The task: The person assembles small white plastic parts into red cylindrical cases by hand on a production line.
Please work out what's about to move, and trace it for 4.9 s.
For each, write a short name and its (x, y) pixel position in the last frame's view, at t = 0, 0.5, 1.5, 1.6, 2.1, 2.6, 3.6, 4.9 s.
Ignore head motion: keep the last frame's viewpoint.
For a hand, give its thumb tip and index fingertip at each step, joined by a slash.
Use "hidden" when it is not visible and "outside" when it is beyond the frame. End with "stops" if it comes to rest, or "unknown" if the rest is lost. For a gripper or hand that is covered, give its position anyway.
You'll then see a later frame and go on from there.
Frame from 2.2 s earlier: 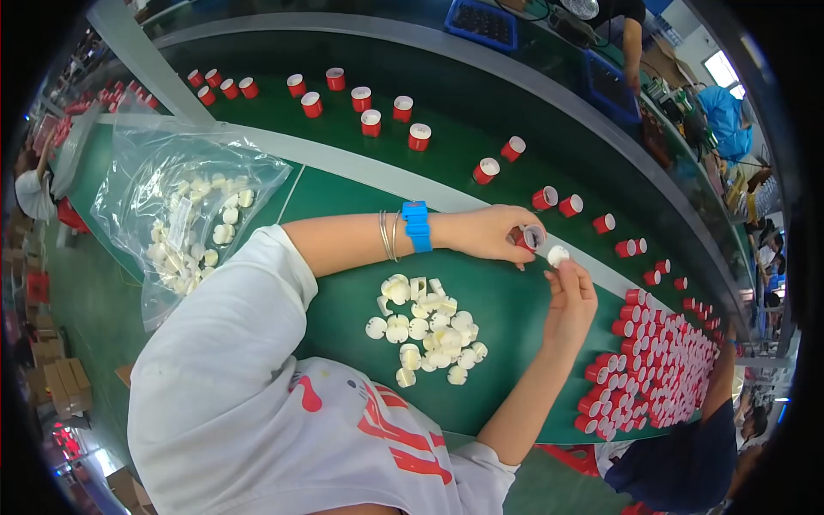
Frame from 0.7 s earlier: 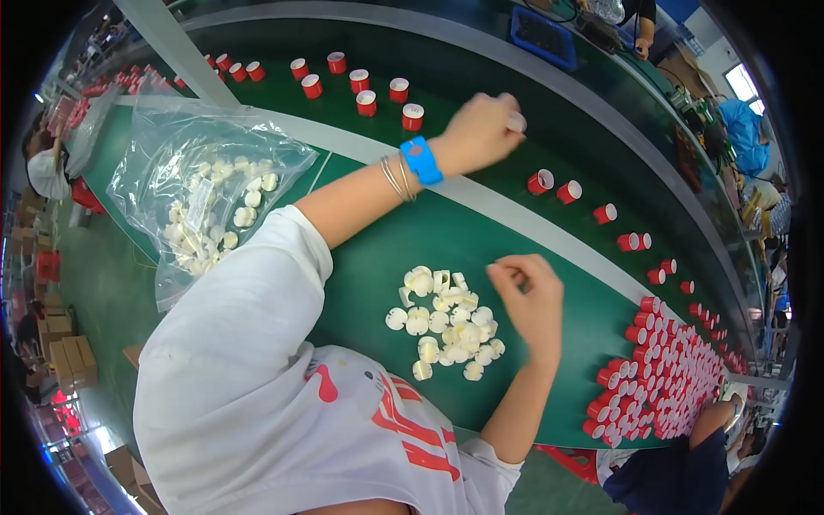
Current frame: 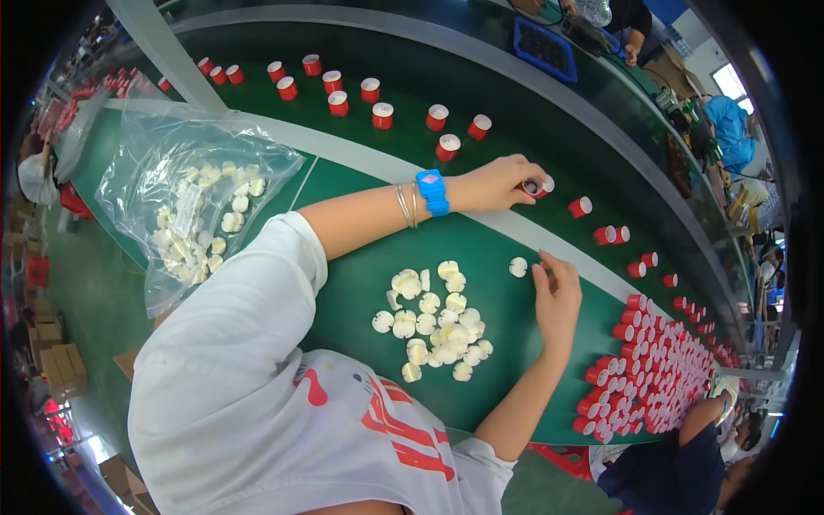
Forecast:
red cylindrical case: (530, 188) (549, 219) (549, 261) (548, 264) (520, 170) (416, 117) stops
red cylindrical case: (605, 234) (605, 234) (605, 234) (605, 234) (605, 234) (605, 234) (551, 252) (548, 265)
small white plastic part: (518, 267) (558, 263) (542, 263) (541, 266) hidden hidden hidden hidden
small white plastic part: hidden hidden hidden hidden hidden (531, 269) (563, 264) (547, 268)
left hand: (529, 201)/(539, 183) (542, 238)/(557, 211) (532, 270)/(547, 257) (531, 271)/(547, 258) (518, 183)/(526, 164) (557, 220)/(565, 185) (540, 268)/(555, 251) (536, 275)/(552, 263)
right hand: (534, 269)/(543, 257) (561, 265)/(568, 250) (549, 259)/(548, 265) (547, 259)/(547, 266) (503, 262)/(518, 254) (531, 269)/(530, 257) (571, 270)/(574, 264) (552, 262)/(552, 269)

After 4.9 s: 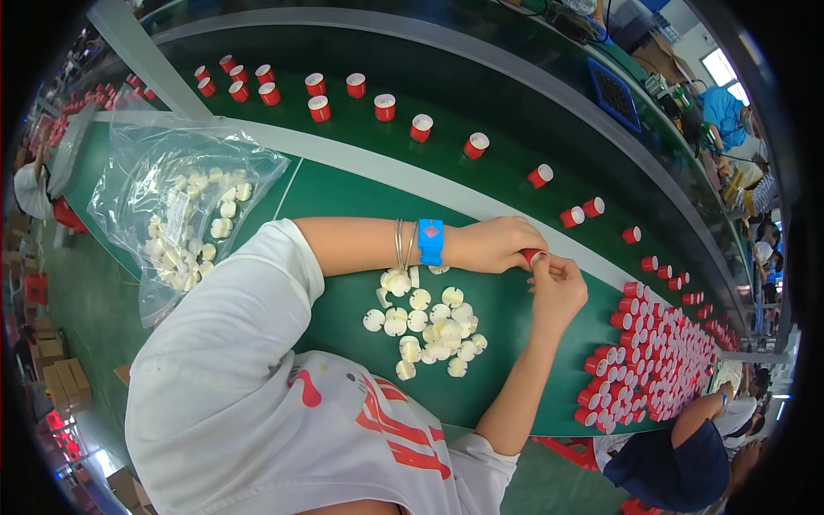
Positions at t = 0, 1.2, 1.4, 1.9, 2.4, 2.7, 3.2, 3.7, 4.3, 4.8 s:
red cylindrical case: (532, 257) (492, 150) (489, 149) (480, 143) (469, 137) stops
red cylindrical case: (631, 236) (631, 236) (631, 236) (631, 236) (631, 236) (634, 246) (599, 238) (559, 253) (556, 261) (503, 138)
small white plastic part: (439, 268) (439, 268) (439, 268) (536, 265) (542, 268) (544, 290) (583, 283) (553, 252) (548, 261) hidden
left hand: (527, 268)/(543, 254) (491, 155)/(494, 138) (503, 152)/(504, 125) (506, 162)/(514, 149) (586, 237)/(597, 221) (629, 255)/(628, 240) (584, 246)/(603, 227) (539, 263)/(555, 246) (535, 268)/(553, 257) (498, 147)/(500, 127)
right hand: (544, 254)/(544, 260) (548, 253)/(543, 254) (460, 261)/(463, 245) (542, 267)/(546, 260) (543, 266)/(553, 274) (548, 291)/(552, 296) (587, 289)/(586, 290) (559, 258)/(554, 263) (549, 259)/(550, 264) (469, 293)/(483, 284)

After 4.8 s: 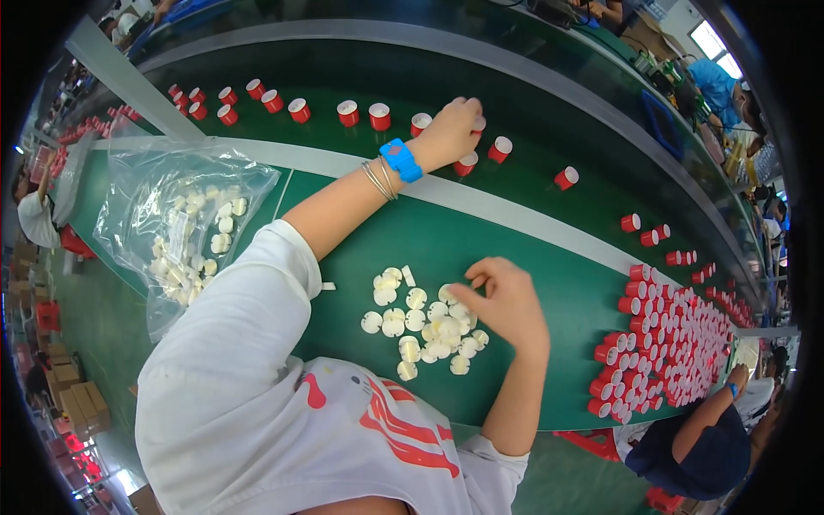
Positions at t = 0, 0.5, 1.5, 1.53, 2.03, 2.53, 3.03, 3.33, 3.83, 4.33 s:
red cylindrical case: (478, 125) (466, 124) (428, 122) stops
red cylindrical case: hidden hidden hidden hidden hidden hidden hidden (557, 216) (533, 222) (530, 238)
small white plastic part: hidden hidden (503, 234) (512, 238) (537, 237) (596, 250) (609, 262) (599, 251) (561, 238) (540, 248)
left hand: (484, 138)/(485, 118) (506, 136)/(518, 119) (521, 205)/(534, 204) (523, 207)/(536, 205) (533, 235)/(539, 233) (603, 274)/(619, 269) (618, 285)/(628, 276) (563, 215)/(558, 212) (539, 243)/(550, 219) (531, 256)/(549, 239)
right hand: (464, 287)/(478, 277) (467, 292)/(471, 276) (510, 247)/(512, 233) (516, 246)/(519, 233) (547, 241)/(558, 233) (598, 259)/(601, 257) (611, 276)/(615, 273) (607, 264)/(603, 258) (572, 246)/(564, 240) (547, 245)/(548, 252)

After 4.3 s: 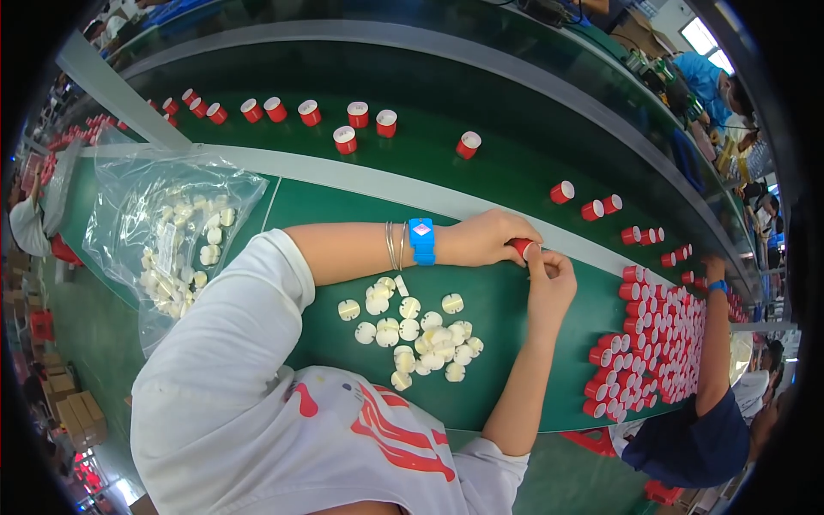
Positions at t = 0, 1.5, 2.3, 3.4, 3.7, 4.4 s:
red cylindrical case: (521, 248) hidden (383, 118) stops
red cylindrical case: (631, 236) (631, 236) (612, 235) (535, 253) (513, 219) (427, 111)
small white plastic part: (452, 304) (529, 260) (603, 264) (538, 257) hidden hidden
left hand: (521, 261)/(539, 243) (498, 174)/(512, 164) (600, 242)/(605, 228) (531, 264)/(548, 251) (535, 259)/(551, 247) (513, 139)/(525, 128)
right hand: (537, 248)/(537, 255) (533, 262)/(534, 256) (606, 267)/(606, 269) (545, 250)/(546, 252) (544, 251)/(549, 255) (518, 275)/(524, 267)

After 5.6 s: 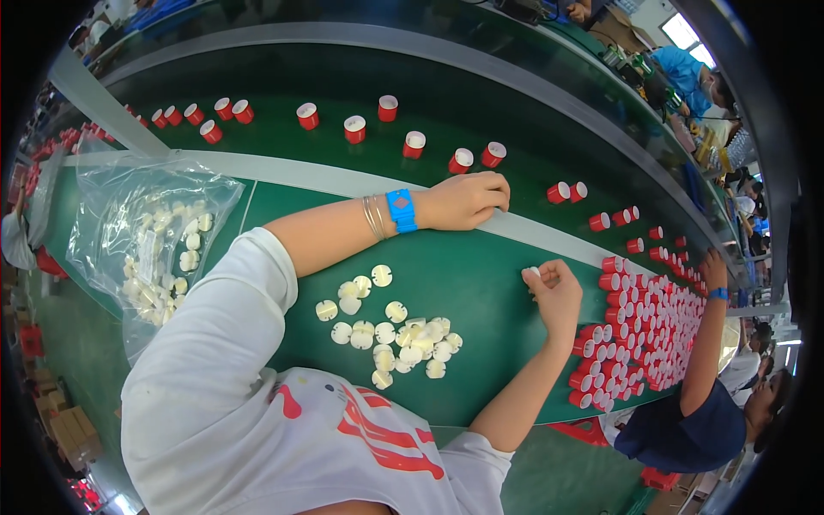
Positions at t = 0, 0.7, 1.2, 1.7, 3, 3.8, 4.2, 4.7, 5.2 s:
small white plastic part: (532, 273) (606, 234) (581, 229) (586, 212) (511, 176) stops
small white plastic part: hidden hidden hidden hidden hidden (594, 245) (595, 224) (567, 224) (602, 242)
right hand: (529, 274)/(540, 273) (611, 233)/(608, 235) (591, 232)/(587, 234) (595, 209)/(593, 213) (475, 246)/(473, 232) (592, 242)/(596, 242) (594, 224)/(601, 226) (572, 222)/(573, 223) (602, 241)/(602, 243)

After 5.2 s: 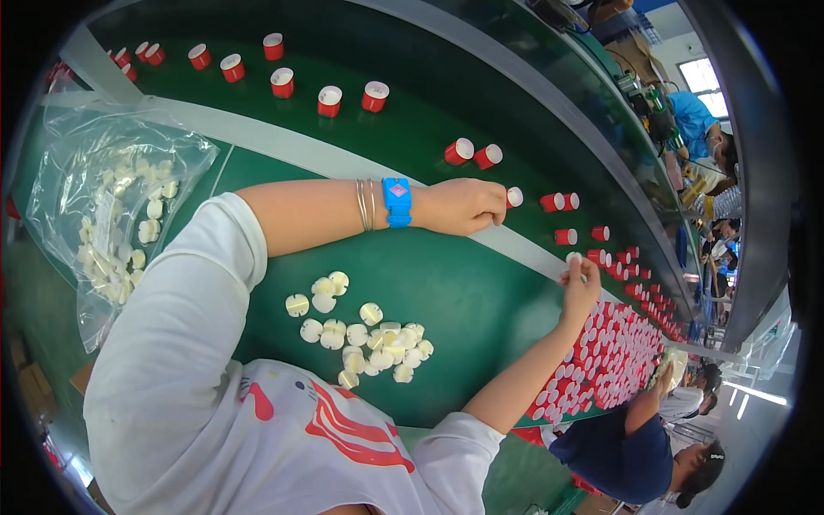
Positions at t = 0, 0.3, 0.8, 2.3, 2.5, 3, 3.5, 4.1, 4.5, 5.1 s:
small white plastic part: (574, 259) (580, 240) (566, 231) (538, 227) stops
small white plastic part: (337, 282) (337, 282) (337, 282) (337, 282) (344, 295) (441, 285) (569, 269) (572, 245) (565, 226) (552, 219)
left hand: (485, 217)/(492, 225) (489, 220)/(494, 227) (492, 222)/(496, 228) (503, 233)/(507, 239) (495, 230)/(499, 234) (497, 232)/(504, 238) stops
right hand: (574, 258)/(574, 259) (587, 240)/(585, 241) (571, 230)/(573, 234) (371, 297)/(364, 280) (350, 296)/(345, 282) (446, 286)/(452, 279) (565, 261)/(568, 265) (576, 245)/(575, 245) (575, 220)/(573, 221) (554, 212)/(553, 213)

